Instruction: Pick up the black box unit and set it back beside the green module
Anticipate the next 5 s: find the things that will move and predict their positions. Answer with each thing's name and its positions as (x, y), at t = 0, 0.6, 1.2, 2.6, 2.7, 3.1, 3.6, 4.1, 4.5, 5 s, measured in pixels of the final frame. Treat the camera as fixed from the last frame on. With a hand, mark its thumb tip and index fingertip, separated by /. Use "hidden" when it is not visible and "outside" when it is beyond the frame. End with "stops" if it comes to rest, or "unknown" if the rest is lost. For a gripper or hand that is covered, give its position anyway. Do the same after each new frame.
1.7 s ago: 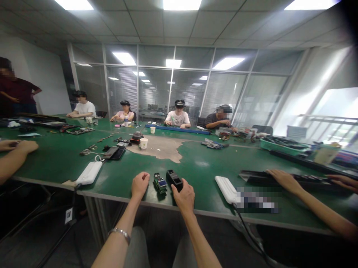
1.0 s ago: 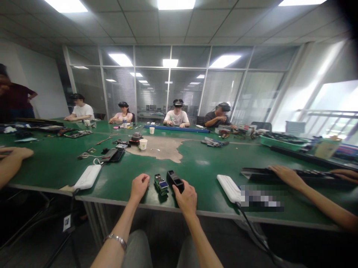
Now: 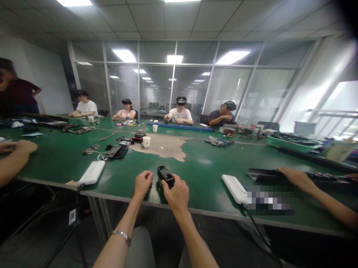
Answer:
black box casing: (166, 176) (166, 182) (165, 182) (178, 182) (179, 181) (178, 182) (169, 174) (167, 177) (166, 183) (166, 182)
right hand: (166, 182)/(172, 177) (165, 186)/(173, 178) (164, 185)/(169, 181) (180, 185)/(190, 179) (179, 185)/(190, 178) (178, 186)/(185, 181) (170, 178)/(175, 175) (166, 180)/(172, 176) (164, 187)/(173, 179) (164, 188)/(173, 181)

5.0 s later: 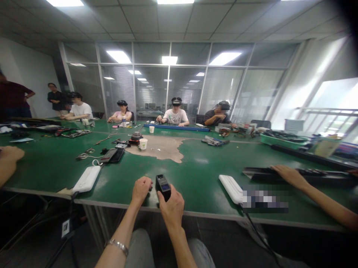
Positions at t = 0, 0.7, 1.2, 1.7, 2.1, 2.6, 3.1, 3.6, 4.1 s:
black box casing: (163, 186) (167, 177) (176, 182) (175, 184) (175, 183) (168, 178) (164, 183) (164, 188) (164, 188)
right hand: (162, 192)/(170, 185) (167, 182)/(173, 178) (176, 185)/(181, 181) (176, 189)/(187, 180) (175, 189)/(183, 182) (170, 183)/(175, 177) (164, 187)/(170, 181) (162, 193)/(173, 183) (163, 193)/(169, 187)

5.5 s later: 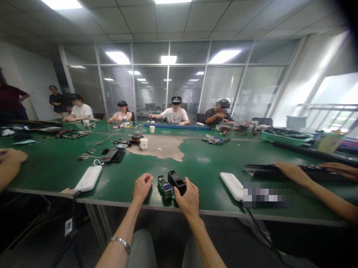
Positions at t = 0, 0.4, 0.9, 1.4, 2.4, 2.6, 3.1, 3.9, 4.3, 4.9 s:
black box casing: (177, 182) (177, 181) (167, 178) (165, 186) (163, 182) (168, 175) (175, 181) (175, 183) (171, 176) (164, 183)
right hand: (177, 187)/(187, 178) (178, 185)/(183, 180) (169, 183)/(174, 177) (165, 190)/(170, 183) (163, 187)/(168, 181) (168, 182)/(174, 175) (176, 186)/(181, 180) (177, 188)/(182, 181) (172, 183)/(178, 176) (164, 188)/(170, 180)

